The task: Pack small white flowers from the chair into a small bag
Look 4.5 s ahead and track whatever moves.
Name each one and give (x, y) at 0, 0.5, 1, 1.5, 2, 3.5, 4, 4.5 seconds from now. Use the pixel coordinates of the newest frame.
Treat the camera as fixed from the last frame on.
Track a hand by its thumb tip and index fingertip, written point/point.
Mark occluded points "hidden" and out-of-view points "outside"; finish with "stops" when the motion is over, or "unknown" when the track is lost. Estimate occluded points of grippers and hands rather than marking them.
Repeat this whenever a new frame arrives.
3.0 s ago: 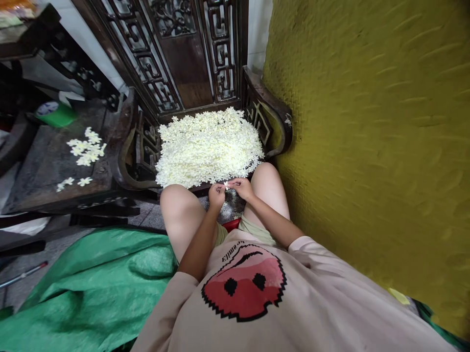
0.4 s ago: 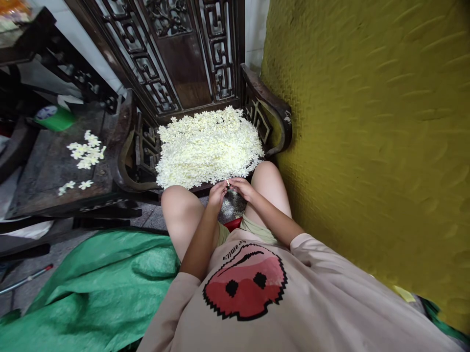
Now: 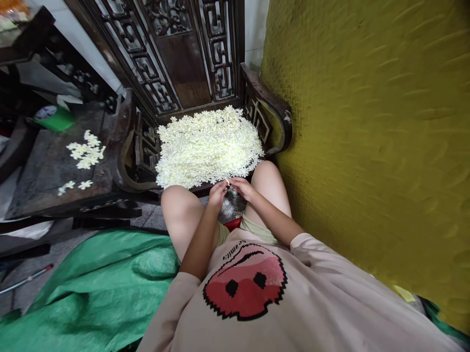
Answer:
left hand: (228, 180)/(226, 182) (226, 185)/(225, 186) (226, 185)/(225, 187) (227, 185)/(227, 187) (223, 182)/(222, 183) (223, 184)/(221, 189) (223, 186)/(223, 190) (219, 184)/(219, 187)
right hand: (228, 181)/(228, 181) (225, 184)/(224, 183) (226, 182)/(228, 185) (231, 180)/(232, 182) (226, 184)/(226, 181) (226, 186)/(226, 191) (228, 186)/(228, 192) (225, 184)/(223, 187)

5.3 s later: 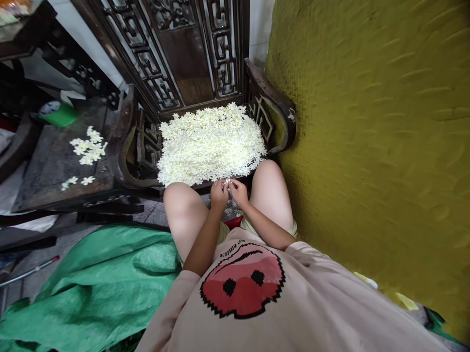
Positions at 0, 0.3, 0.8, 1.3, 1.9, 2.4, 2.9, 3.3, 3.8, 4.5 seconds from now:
left hand: (226, 184)/(227, 184) (224, 183)/(226, 185) (224, 184)/(226, 182) (224, 184)/(226, 187) (228, 187)/(230, 189) (222, 180)/(219, 183) (224, 181)/(222, 184) (225, 181)/(222, 184) (226, 181)/(223, 183) (208, 170)/(205, 173)

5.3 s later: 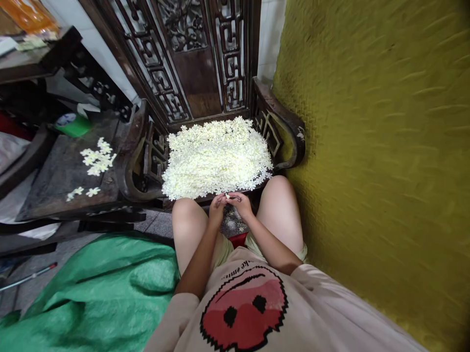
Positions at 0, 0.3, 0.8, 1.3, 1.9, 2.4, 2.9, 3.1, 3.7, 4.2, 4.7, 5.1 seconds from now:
left hand: (225, 198)/(224, 195) (229, 202)/(227, 199) (229, 203)/(226, 201) (230, 205)/(226, 201) (229, 203)/(225, 201) (229, 204)/(224, 201) (228, 203)/(224, 200) (229, 203)/(224, 200) (229, 203)/(225, 199) (229, 203)/(225, 199) stops
right hand: (227, 199)/(229, 195) (229, 205)/(231, 201) (229, 206)/(229, 205) (231, 204)/(230, 204) (228, 205)/(228, 204) (229, 204)/(228, 204) (229, 203)/(228, 202) (229, 203)/(228, 203) (230, 204)/(229, 203) (230, 202)/(229, 202) (230, 204)/(228, 204) (236, 199)/(234, 201)

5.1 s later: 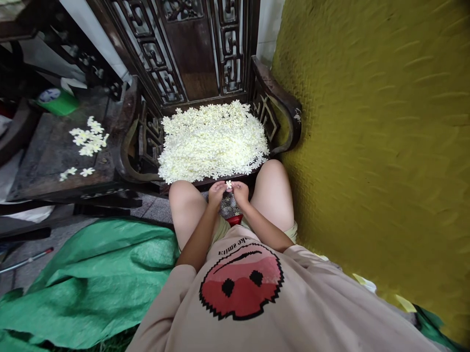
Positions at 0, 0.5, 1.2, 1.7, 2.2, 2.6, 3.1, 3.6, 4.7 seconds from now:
left hand: (228, 185)/(224, 183) (227, 183)/(224, 183) (226, 186)/(225, 185) (225, 187)/(226, 187) (227, 188)/(227, 192) (229, 188)/(229, 191) (210, 178)/(211, 179) (174, 155)/(171, 152) (177, 161)/(174, 157)

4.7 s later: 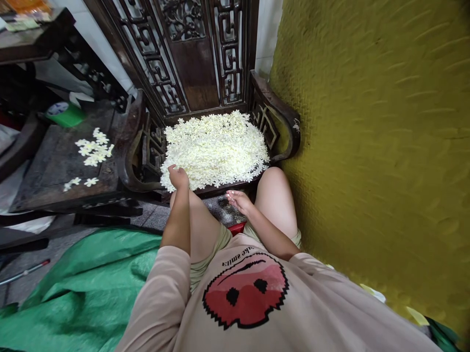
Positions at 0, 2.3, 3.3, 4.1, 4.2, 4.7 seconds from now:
small white flower: (227, 196) (234, 183) (234, 196) (230, 192) stops
left hand: (180, 169)/(177, 166) (228, 198)/(228, 199) (234, 199)/(234, 191) (231, 197)/(229, 188) stops
right hand: (228, 193)/(228, 193) (231, 180)/(235, 189) (234, 185)/(229, 196) (230, 190)/(229, 192) stops

